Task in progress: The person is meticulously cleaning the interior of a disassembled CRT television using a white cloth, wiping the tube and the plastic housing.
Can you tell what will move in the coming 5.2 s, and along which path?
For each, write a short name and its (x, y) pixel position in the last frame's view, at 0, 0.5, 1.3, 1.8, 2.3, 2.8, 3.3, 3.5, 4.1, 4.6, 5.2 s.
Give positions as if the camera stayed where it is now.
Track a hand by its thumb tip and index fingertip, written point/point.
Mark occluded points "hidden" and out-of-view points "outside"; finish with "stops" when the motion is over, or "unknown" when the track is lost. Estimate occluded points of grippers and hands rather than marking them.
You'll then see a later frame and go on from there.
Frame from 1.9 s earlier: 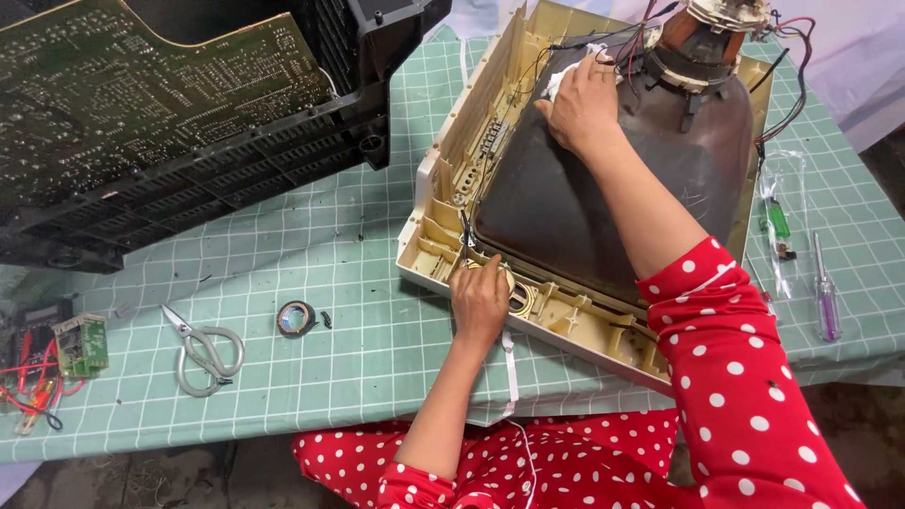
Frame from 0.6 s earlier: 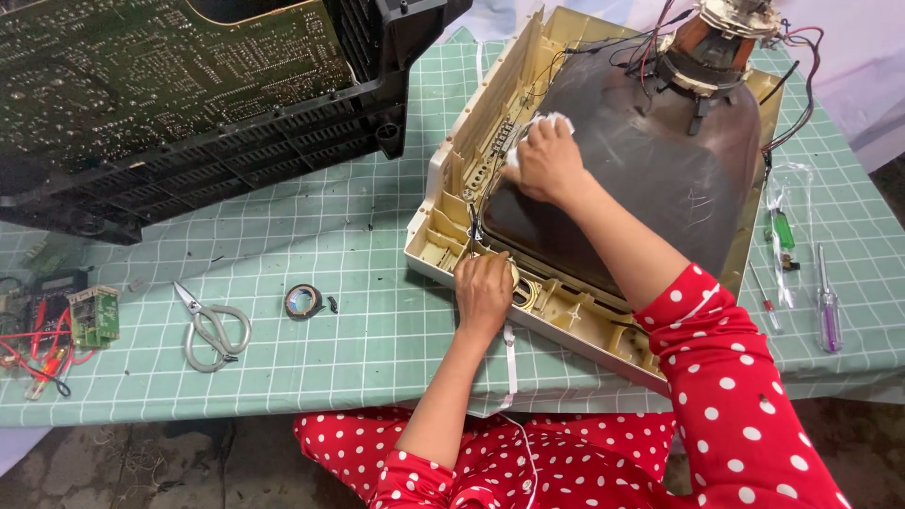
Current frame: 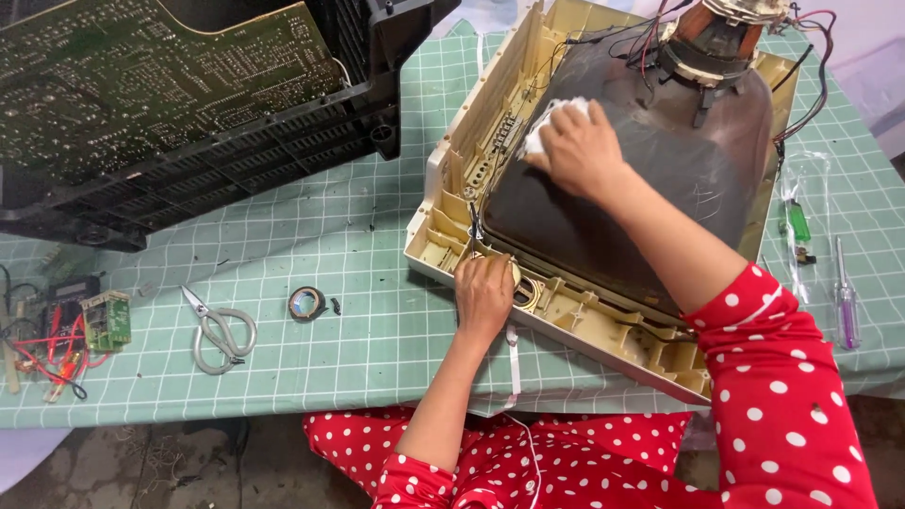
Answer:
white cloth: (552, 123) (569, 68) hidden hidden (509, 152) (502, 171) (554, 95) (529, 141) (561, 106) (584, 194) (639, 193)
right hand: (524, 157)/(553, 135) (525, 103)/(565, 76) (512, 121)/(527, 109) (503, 152)/(514, 136) (492, 184)/(507, 183) (487, 209)/(497, 190) (522, 129)/(549, 116) (506, 182)/(522, 156) (536, 138)/(550, 116) (563, 235)/(560, 194) (600, 236)/(609, 190)

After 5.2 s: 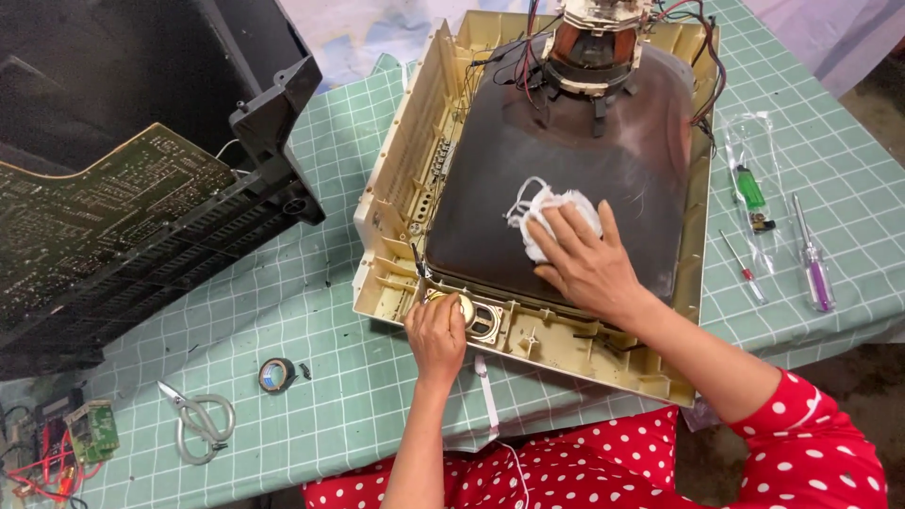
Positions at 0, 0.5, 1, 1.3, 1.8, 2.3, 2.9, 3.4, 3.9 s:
white cloth: (557, 219) (618, 175) (640, 164) (659, 86) (647, 211) (662, 126) (632, 222) (524, 250) (617, 280)
right hand: (530, 269)/(526, 222) (582, 225)/(591, 171) (610, 207)/(617, 159) (649, 111)/(659, 72) (622, 254)/(639, 202) (644, 164)/(663, 117) (604, 256)/(619, 216) (526, 289)/(510, 267) (633, 310)/(604, 303)

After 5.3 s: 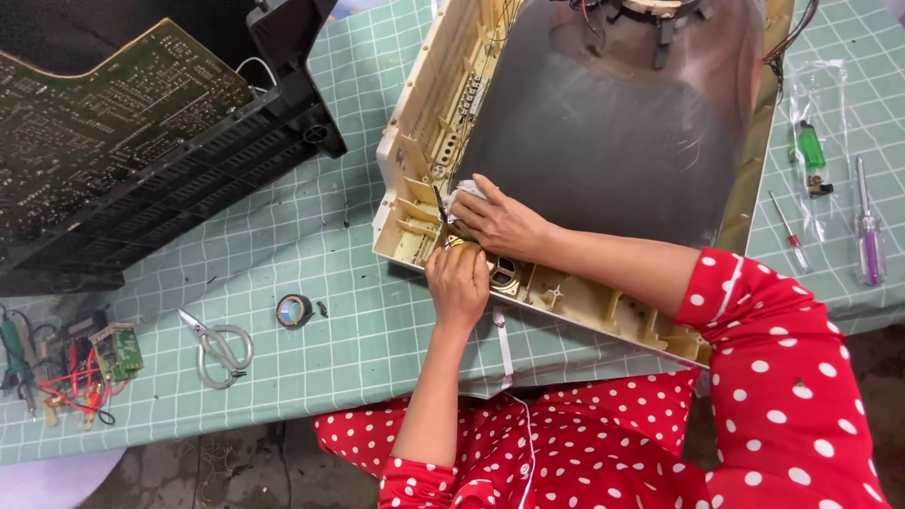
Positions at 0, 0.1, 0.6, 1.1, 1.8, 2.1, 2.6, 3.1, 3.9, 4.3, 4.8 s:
white cloth: (467, 197) (478, 201) (584, 226) (639, 229) (677, 169) (682, 171) (673, 240) (611, 255) (639, 271) (657, 261) (711, 231)
right hand: (465, 226)/(455, 218) (482, 228)/(467, 221) (596, 253)/(565, 245) (633, 254)/(621, 247) (676, 178)/(684, 174) (681, 204)/(684, 178) (689, 261)/(675, 249) (630, 278)/(623, 266) (656, 290)/(658, 285) (668, 277)/(668, 273) (711, 251)/(716, 230)

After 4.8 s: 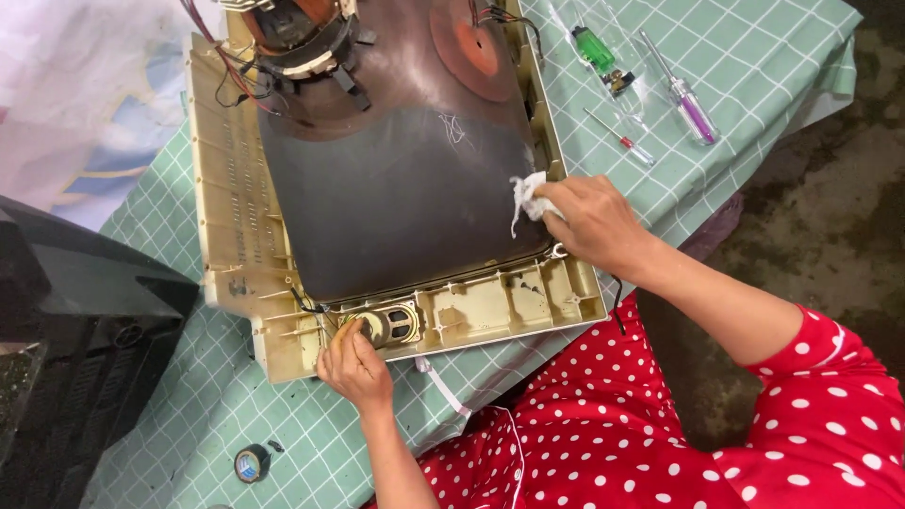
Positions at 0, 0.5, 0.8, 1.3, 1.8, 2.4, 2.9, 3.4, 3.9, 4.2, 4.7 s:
white cloth: (534, 195) (520, 129) (538, 187) (521, 129) (539, 197) (528, 171) (528, 208) (531, 204) (483, 150) (504, 182) (468, 155)
left hand: (356, 336)/(362, 320) (352, 337)/(360, 320) (353, 336)/(357, 320) (371, 328)/(351, 315) (382, 318)/(364, 306) (391, 315)/(377, 302) (392, 315)/(382, 304) stops
right hand: (547, 211)/(537, 193) (548, 150)/(543, 154) (549, 208)/(564, 212) (554, 155)/(542, 157) (549, 215)/(560, 222) (531, 188)/(529, 172) (531, 227)/(527, 201) (530, 221)/(532, 199) (482, 166)/(480, 144) (503, 201)/(505, 182) (468, 174)/(467, 153)

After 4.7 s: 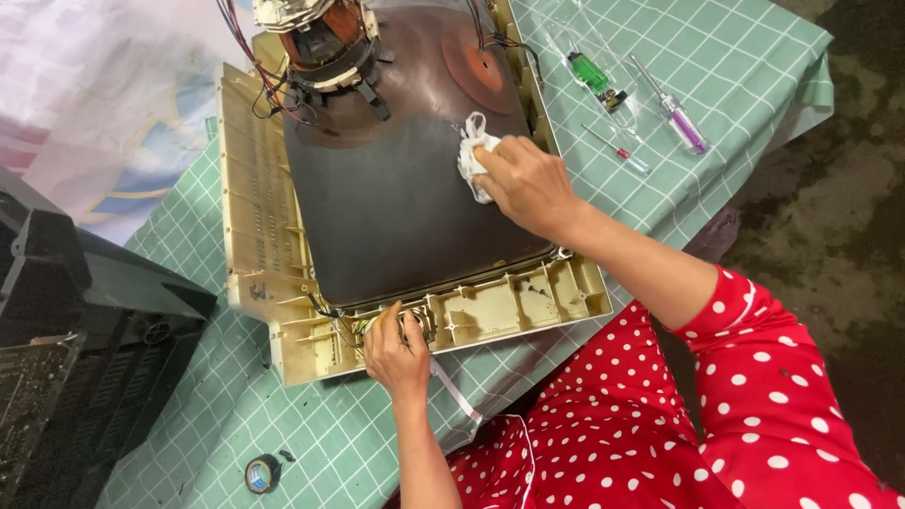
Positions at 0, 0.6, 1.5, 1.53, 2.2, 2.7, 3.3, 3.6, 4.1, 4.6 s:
white cloth: (478, 157) (491, 214) (502, 201) (498, 188) (543, 222) (536, 228) (540, 224) (512, 242) (540, 235) (471, 253)
right hand: (479, 175)/(477, 156) (494, 230)/(496, 222) (506, 218)/(503, 202) (502, 206)/(501, 190) (538, 239)/(548, 223) (533, 246)/(546, 240) (541, 239)/(555, 234) (525, 253)/(530, 248) (554, 244)/(564, 239) (487, 265)/(480, 257)

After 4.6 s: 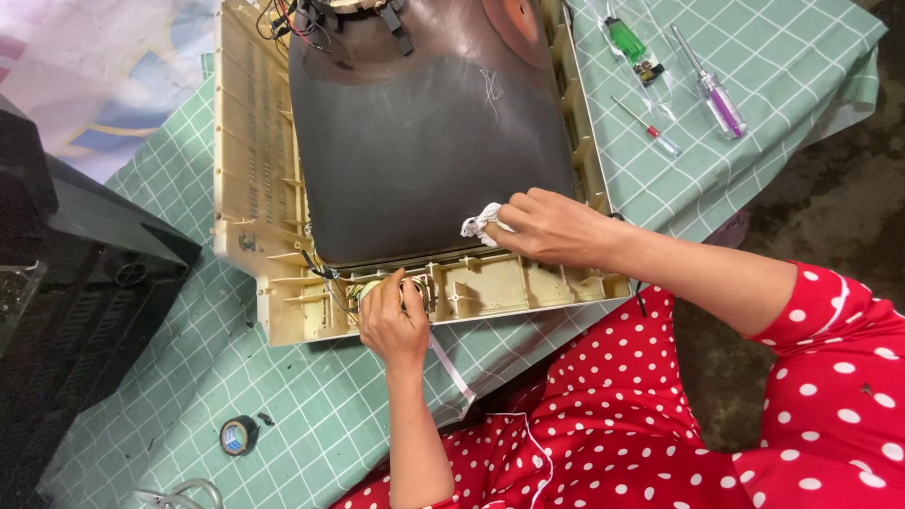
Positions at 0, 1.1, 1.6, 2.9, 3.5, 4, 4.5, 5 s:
white cloth: (485, 223) (533, 225) (437, 253) hidden (385, 104) (506, 136) (661, 72) (647, 88)
left hand: (409, 283)/(404, 274) (407, 281)/(401, 272) (406, 280)/(400, 272) (327, 295)/(302, 280) (333, 297)/(317, 280) stops
right hand: (501, 237)/(495, 228) (553, 230)/(557, 223) (451, 259)/(454, 253) (367, 277)/(370, 271) (386, 101)/(389, 99) (509, 142)/(506, 128) (663, 73)/(669, 65) (643, 87)/(646, 85)

